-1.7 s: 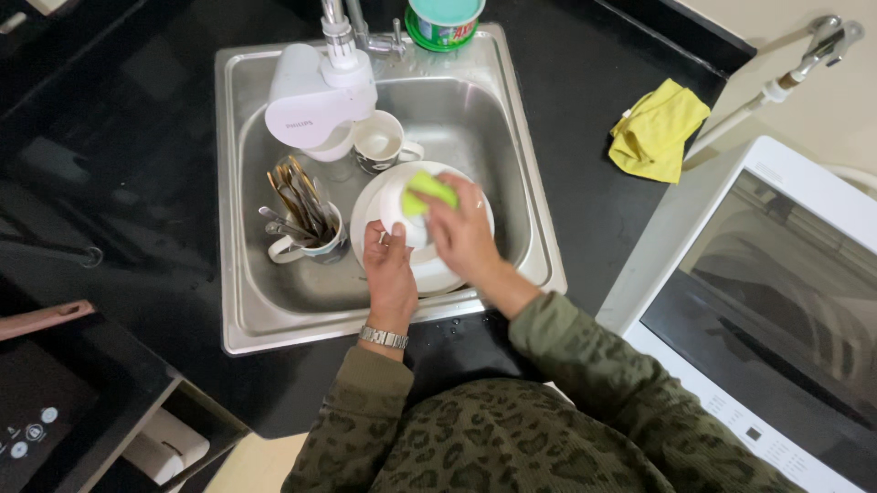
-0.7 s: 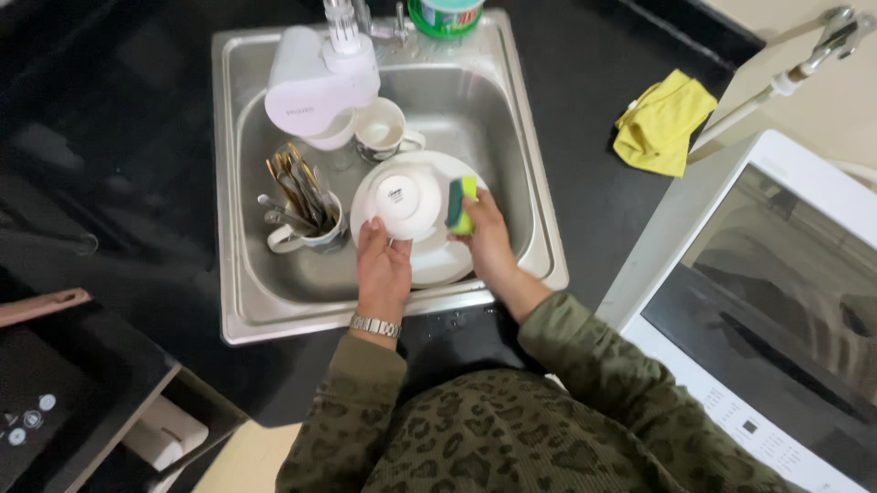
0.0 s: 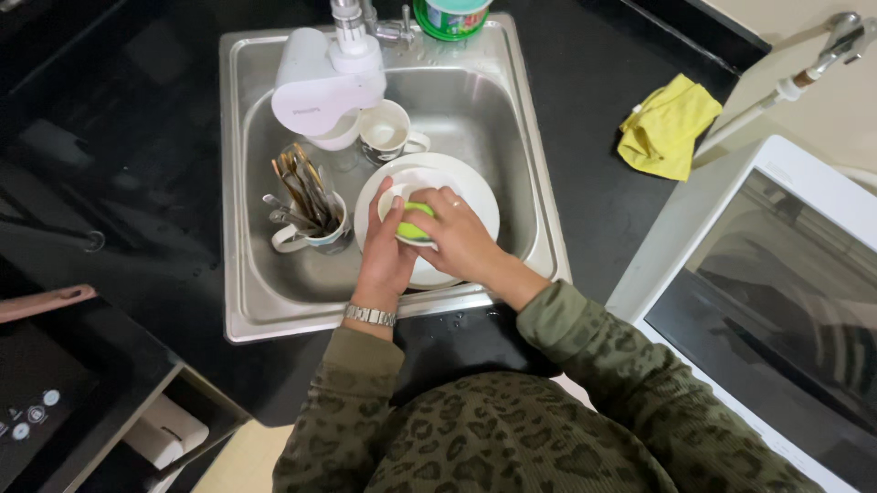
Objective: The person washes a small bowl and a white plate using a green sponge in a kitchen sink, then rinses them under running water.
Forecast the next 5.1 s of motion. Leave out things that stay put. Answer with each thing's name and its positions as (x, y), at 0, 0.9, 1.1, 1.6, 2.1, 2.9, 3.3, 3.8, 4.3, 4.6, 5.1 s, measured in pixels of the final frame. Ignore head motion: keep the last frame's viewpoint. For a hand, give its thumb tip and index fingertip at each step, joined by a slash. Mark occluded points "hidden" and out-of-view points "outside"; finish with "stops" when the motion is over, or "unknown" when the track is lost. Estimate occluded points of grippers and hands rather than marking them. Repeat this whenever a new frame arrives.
green sponge: (415, 220) (418, 214) (394, 216) (416, 215) (410, 198) (406, 210) (407, 204) (413, 233) (427, 198) (429, 209) (405, 214)
left hand: (395, 198)/(386, 181) (366, 195)/(389, 176) (369, 189)/(402, 173) (356, 184)/(392, 172) (377, 188)/(407, 174) (383, 190)/(417, 179) (377, 189)/(413, 176) (365, 185)/(392, 166) (379, 188)/(408, 174) (369, 186)/(395, 171) (378, 180)/(410, 169)
right hand: (411, 244)/(401, 220) (430, 223)/(429, 225) (404, 228)/(402, 234) (432, 221)/(423, 226) (425, 204)/(415, 201) (419, 218)/(407, 214) (413, 227)/(397, 208) (428, 245)/(413, 243) (439, 217)/(422, 207) (445, 227)/(433, 220) (424, 237)/(408, 230)

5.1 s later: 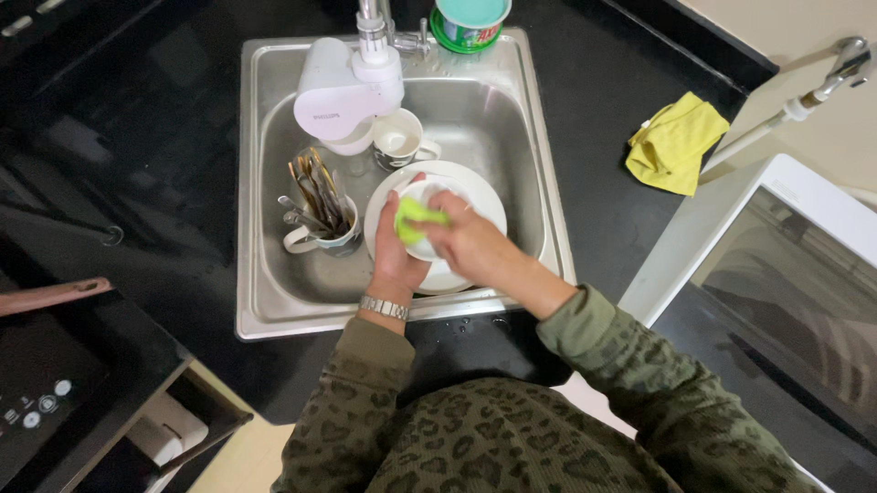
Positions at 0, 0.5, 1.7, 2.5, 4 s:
green sponge: (417, 220) (439, 222) (424, 200) (418, 219) (406, 238)
right hand: (434, 243)/(419, 237) (454, 231)/(443, 233) (437, 225)/(421, 215) (432, 242)/(411, 231) (425, 249)/(399, 248)

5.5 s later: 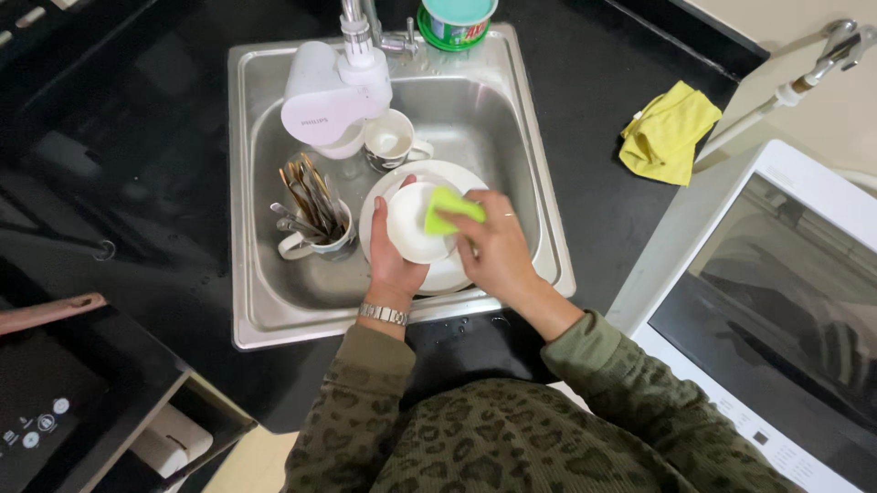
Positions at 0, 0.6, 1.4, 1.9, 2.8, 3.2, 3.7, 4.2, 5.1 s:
green sponge: (449, 211) (419, 228) (464, 200) (459, 195) (416, 237) (419, 248) (442, 211) (422, 220) (483, 198)
left hand: (376, 198)/(413, 178) (390, 191)/(424, 183) (378, 188)/(404, 171) (398, 190)/(430, 180) (386, 195)/(426, 189) (378, 197)/(417, 189) (387, 196)/(425, 190) (396, 193)/(433, 188) (400, 211)/(403, 217)
right hand: (462, 235)/(441, 215) (430, 256)/(411, 236) (461, 224)/(457, 186) (461, 221)/(451, 191) (430, 258)/(413, 246) (433, 262)/(415, 255) (453, 232)/(436, 218) (431, 248)/(418, 231) (466, 208)/(467, 201)

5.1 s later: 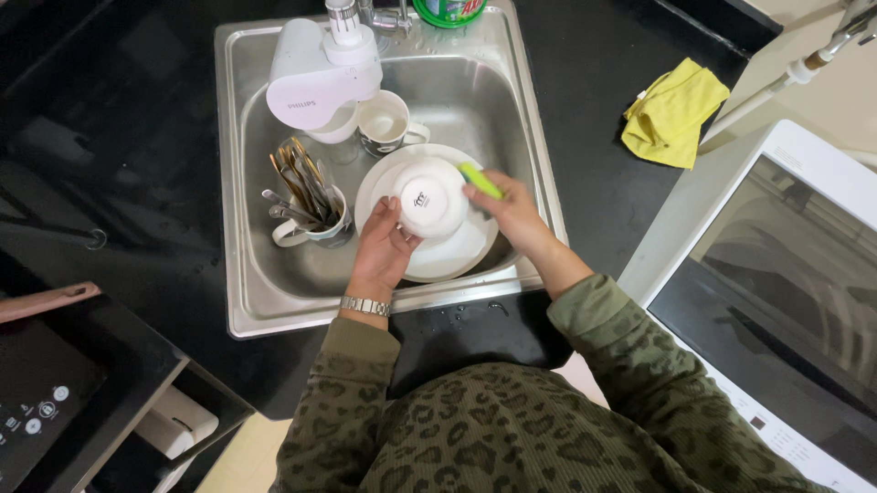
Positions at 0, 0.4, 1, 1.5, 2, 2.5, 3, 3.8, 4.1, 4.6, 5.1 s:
green sponge: (480, 182) (440, 201) (490, 196) (500, 200) (515, 118) outside outside hidden hidden outside outside
left hand: (394, 196)/(398, 202) (409, 200)/(406, 207) (434, 213)/(424, 208) (431, 229)/(433, 224) (433, 237)/(436, 227) (413, 228)/(420, 217) (408, 234)/(413, 221) (388, 252)/(390, 243) (370, 254)/(379, 249) (361, 208)/(374, 211) (361, 141)/(369, 136)
right hand: (462, 192)/(463, 185) (430, 224)/(427, 196) (484, 208)/(487, 180) (511, 219)/(503, 184) (528, 130)/(541, 101) outside outside (461, 210)/(452, 218) (466, 213)/(458, 210) (463, 186)/(460, 185) (409, 26)/outside

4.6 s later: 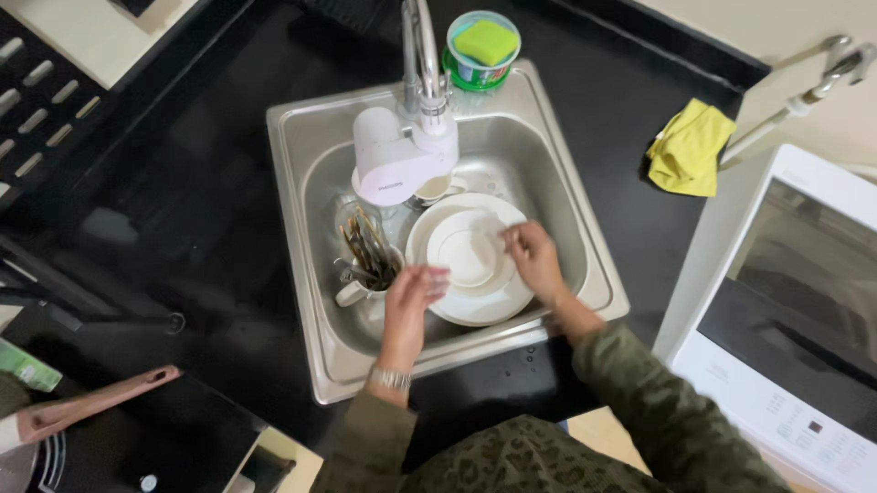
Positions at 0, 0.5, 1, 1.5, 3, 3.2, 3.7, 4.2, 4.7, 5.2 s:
left hand: (427, 269)/(437, 271) (411, 204)/(416, 198) (445, 225)/(448, 224) (429, 201)/(435, 199) (426, 203)/(437, 197) (415, 201)/(433, 188) (426, 198)/(428, 192) (440, 196)/(440, 199) (440, 200)/(449, 202) (443, 201)/(449, 201)
right hand: (509, 235)/(505, 235) (443, 96)/(449, 71) (443, 98)/(433, 83) (455, 95)/(446, 95) (467, 132)/(459, 136) (416, 224)/(413, 218) (428, 189)/(435, 182) (448, 99)/(437, 92) (446, 92)/(440, 93) (449, 98)/(440, 92)

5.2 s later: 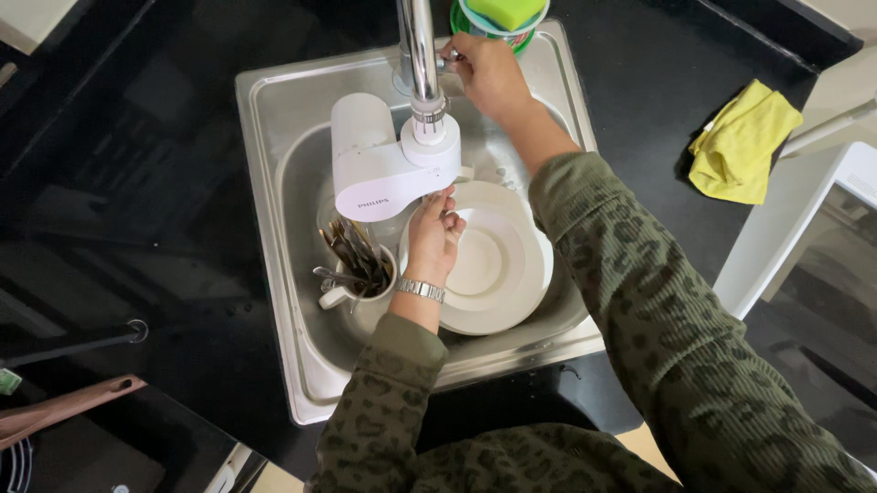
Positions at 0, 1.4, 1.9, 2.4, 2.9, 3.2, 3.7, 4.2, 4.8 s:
small white bowl: (471, 260) (471, 260) (471, 260) (463, 247) (463, 250) (468, 249) (466, 250) (426, 192) (428, 187)
left hand: (444, 188)/(451, 188) (454, 271)/(457, 266) (446, 284)/(447, 277) (441, 283)/(442, 278) (439, 284)/(439, 279) (438, 282)/(438, 278) (432, 278)/(433, 273) (423, 276)/(426, 272) (434, 201)/(431, 172)
right hand: (456, 63)/(445, 54) (414, 148)/(394, 158) (477, 216)/(468, 214) (497, 230)/(495, 230) (496, 230)/(492, 227) (497, 226)/(498, 223) (478, 237)/(479, 219) (453, 179)/(467, 173) (449, 186)/(452, 174)

